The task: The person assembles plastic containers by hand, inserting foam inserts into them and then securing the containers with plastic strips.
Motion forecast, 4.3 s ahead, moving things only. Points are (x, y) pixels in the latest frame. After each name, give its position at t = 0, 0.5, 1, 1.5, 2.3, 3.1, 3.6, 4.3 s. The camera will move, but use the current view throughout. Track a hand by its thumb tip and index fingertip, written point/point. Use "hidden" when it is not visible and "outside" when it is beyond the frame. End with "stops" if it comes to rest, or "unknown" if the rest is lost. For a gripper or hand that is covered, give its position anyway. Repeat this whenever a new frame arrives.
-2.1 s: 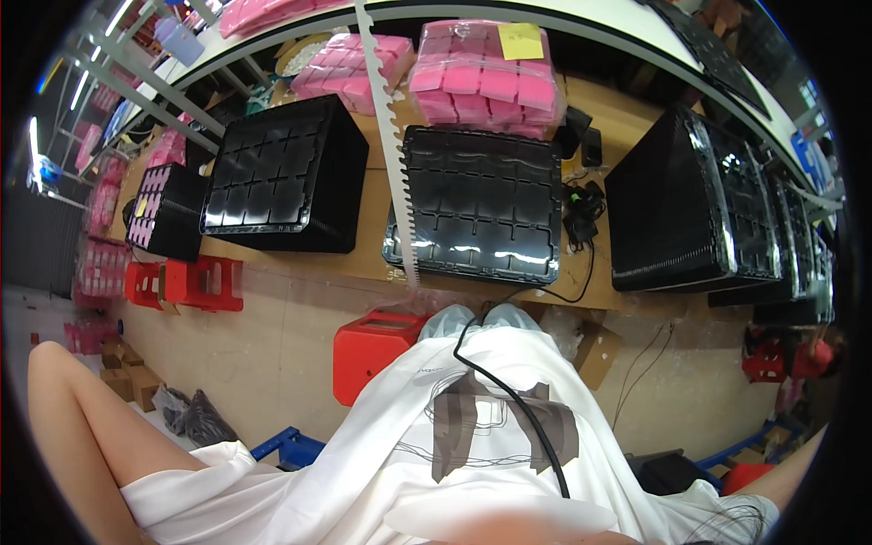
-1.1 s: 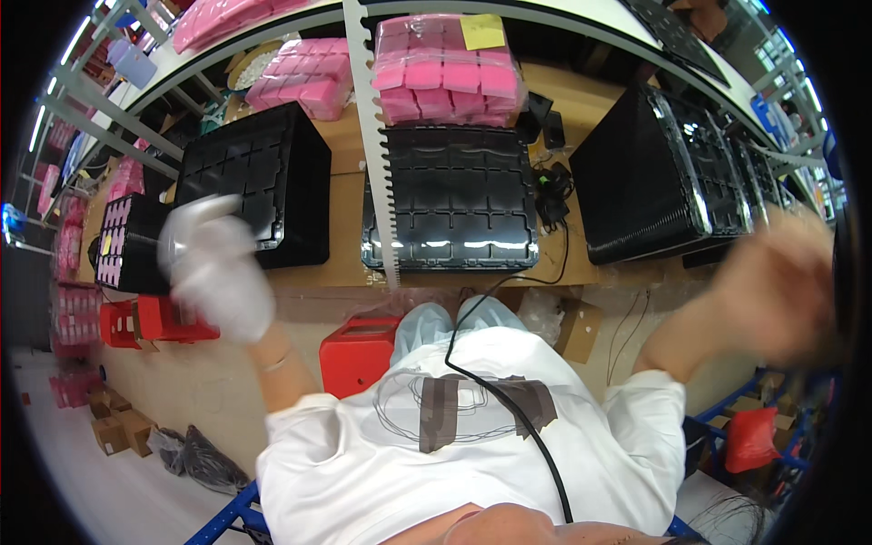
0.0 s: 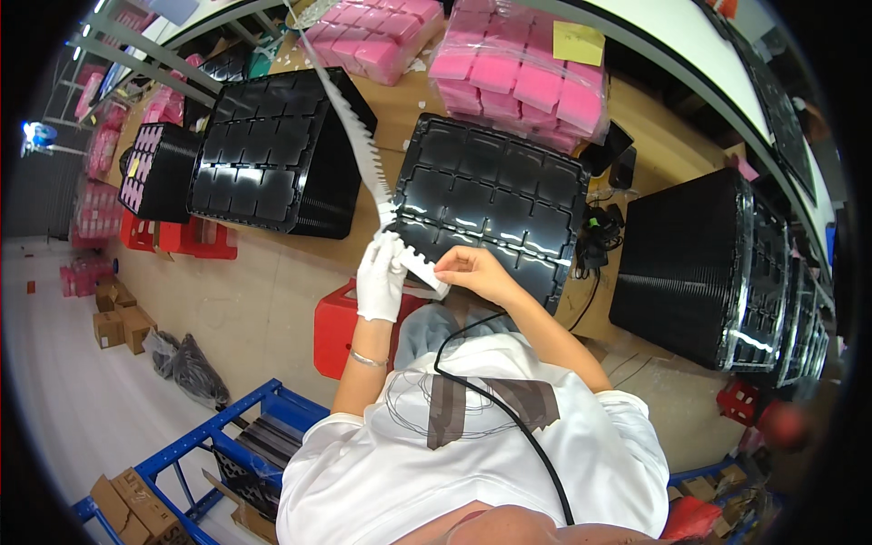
long white notched strip of adhesive tabs: (375, 184) (373, 177) (424, 177) (411, 176) (410, 172) stops
left hand: (386, 242)/(391, 237) (370, 241)/(380, 238) (391, 266)/(392, 265) (343, 257)/(343, 251) (366, 256)/(366, 252) (367, 257)/(367, 252) (374, 257)/(373, 254) (379, 259)/(378, 254)
right hand: (438, 278)/(435, 269) (400, 279)/(398, 268) (399, 282)/(404, 280) (411, 252)/(415, 248) (410, 247)/(416, 240) (410, 247)/(416, 243) (409, 249)/(412, 241) (406, 247)/(406, 244)

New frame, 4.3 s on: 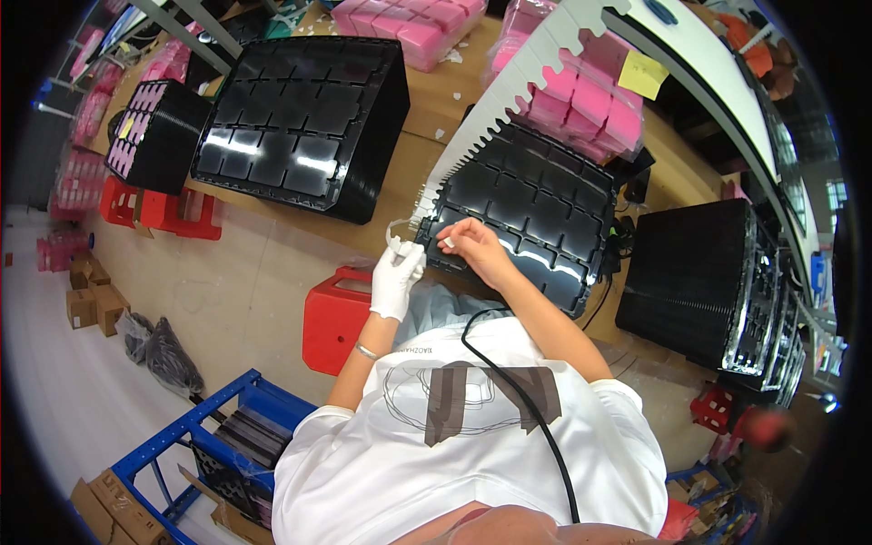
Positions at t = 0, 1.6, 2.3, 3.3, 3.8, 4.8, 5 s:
long white notched strip of adhesive tabs: (450, 161) (454, 136) (433, 142) (397, 172) (406, 160) (460, 152) (448, 159)
left hand: (417, 250)/(414, 245) (429, 223)/(434, 223) (464, 227)/(463, 216) (486, 236)/(478, 226) (487, 237)/(490, 237) (501, 267)/(499, 258) (489, 267)/(487, 257)
right hand: (449, 240)/(448, 237) (485, 130)/(492, 130) (478, 238)/(480, 237) (593, 184)/(599, 185) (593, 186)/(599, 188) (528, 267)/(533, 269) (522, 253)/(536, 247)

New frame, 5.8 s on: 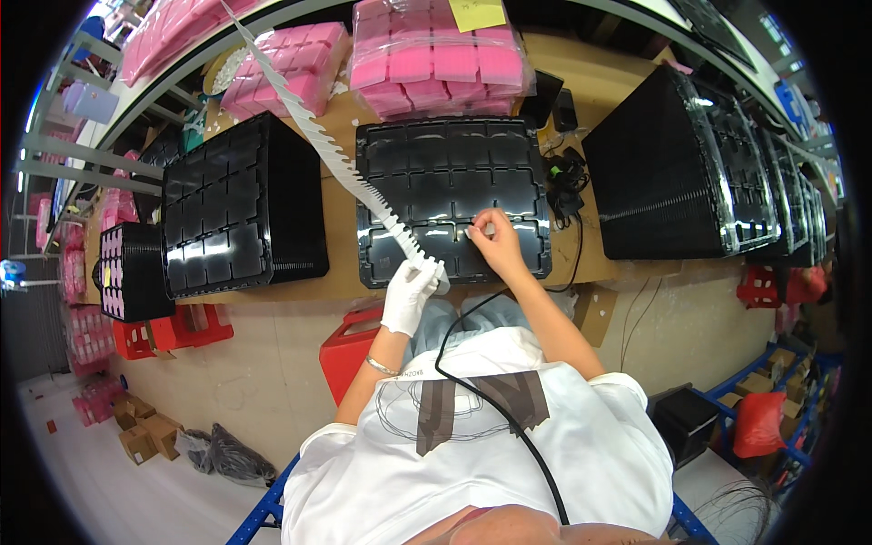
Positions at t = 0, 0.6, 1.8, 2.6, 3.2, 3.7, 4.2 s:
long white notched strip of adhesive tabs: (354, 184) (413, 173) (420, 172) (569, 231) (283, 110) stops
left hand: (428, 268)/(426, 262) (453, 262)/(458, 258) (447, 260)/(452, 258) (435, 318)/(426, 309) (349, 267)/(348, 266) (411, 153)/(408, 152) (454, 83)/(448, 70)
right hand: (472, 232)/(477, 227) (471, 281)/(476, 278) (524, 258)/(530, 258) (570, 322)/(568, 319) (607, 255)/(611, 253) (449, 69)/(451, 57) (450, 53)/(449, 45)

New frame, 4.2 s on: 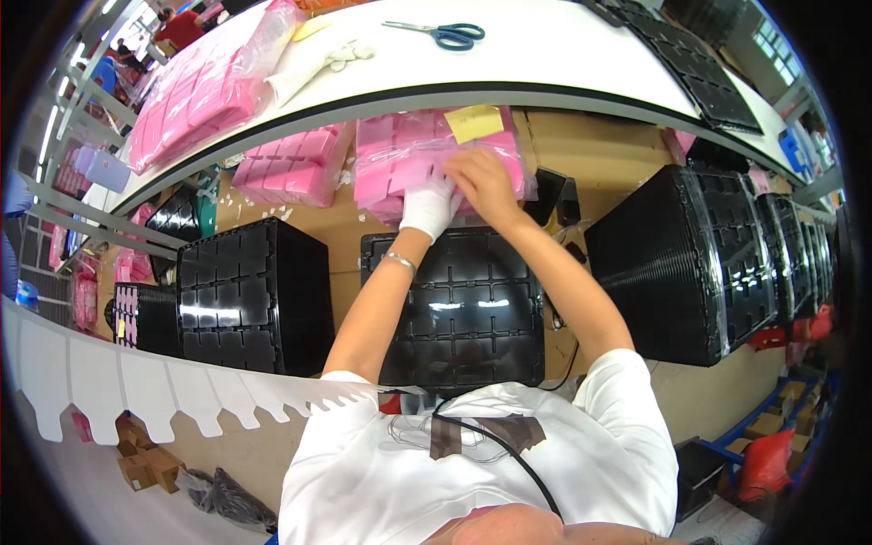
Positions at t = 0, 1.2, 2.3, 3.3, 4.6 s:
pink foam insert sheet: (429, 161) (458, 302) (456, 310) stops
left hand: (459, 196)/(453, 181) (404, 353)/(396, 335) (400, 312)/(384, 289) (408, 284)/(396, 257) (380, 377)/(371, 362)
right hand: (452, 176)/(452, 167) (512, 325)/(518, 321) (432, 298)/(430, 271) (502, 272)/(510, 248) (528, 362)/(536, 343)

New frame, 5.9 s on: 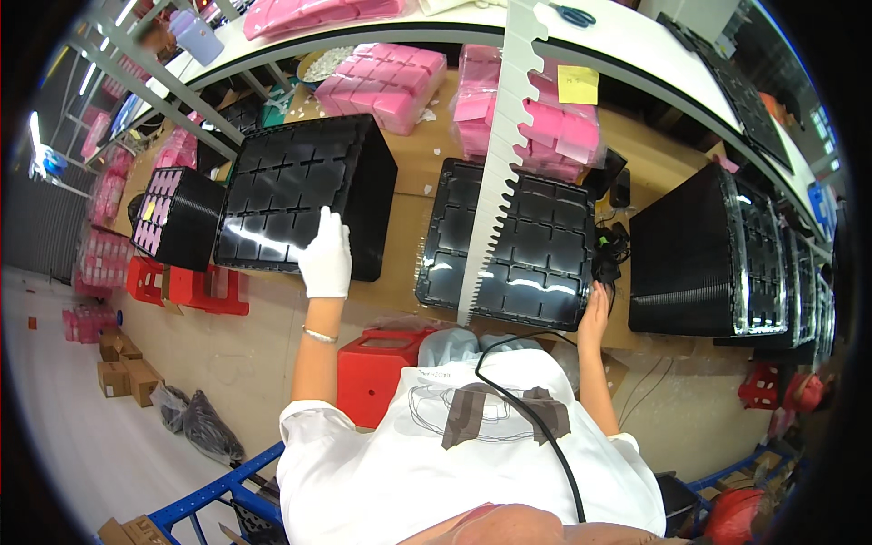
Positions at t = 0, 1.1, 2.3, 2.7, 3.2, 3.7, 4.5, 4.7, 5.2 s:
long white notched strip of adhesive tabs: (496, 184) (416, 212) (398, 210) (398, 210) (388, 214) (420, 206) (436, 160) (437, 152) (430, 159)
left hand: (342, 229)/(334, 217) (442, 281)/(446, 274) (412, 285)/(410, 283) (420, 284)/(419, 284) (419, 283)/(419, 284) (429, 276)/(430, 271) (421, 260)/(427, 258) stops
right hand: (596, 295)/(596, 284) (459, 311)/(461, 310) (445, 285)/(448, 282) (442, 281)/(446, 276) (448, 289)/(452, 286) (441, 282)/(445, 279) (463, 183)/(469, 179) stops

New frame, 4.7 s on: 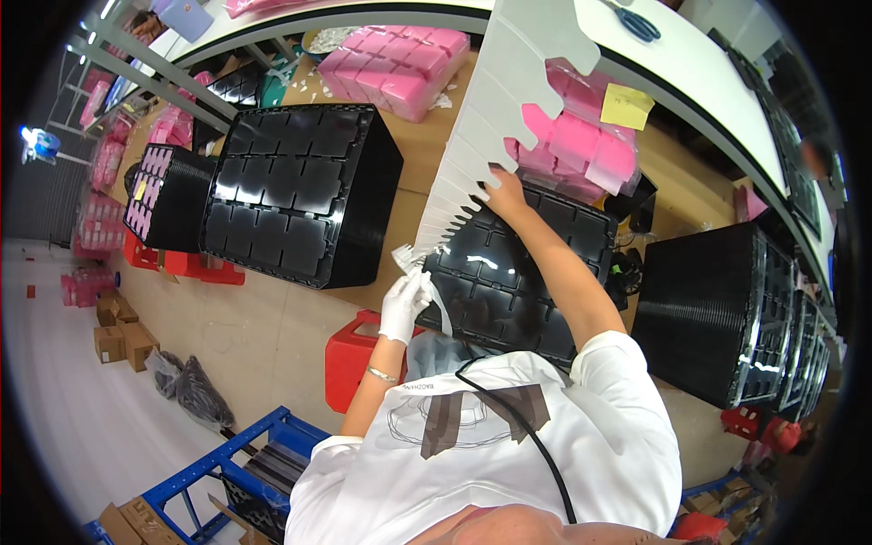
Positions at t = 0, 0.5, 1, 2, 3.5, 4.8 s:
long white notched strip of adhesive tabs: (447, 191) (442, 195) (433, 207) (386, 230) (436, 222) (451, 210)
left hand: (418, 275)/(425, 276) (420, 278)/(426, 275) (448, 284)/(448, 279) (472, 285)/(476, 289) (505, 315)/(507, 313) (486, 347)/(483, 341)
right hand: (474, 189)/(479, 184) (476, 195)/(480, 190) (470, 284)/(469, 279) (589, 226)/(596, 226) (558, 343)/(563, 341) (585, 383)/(586, 385)

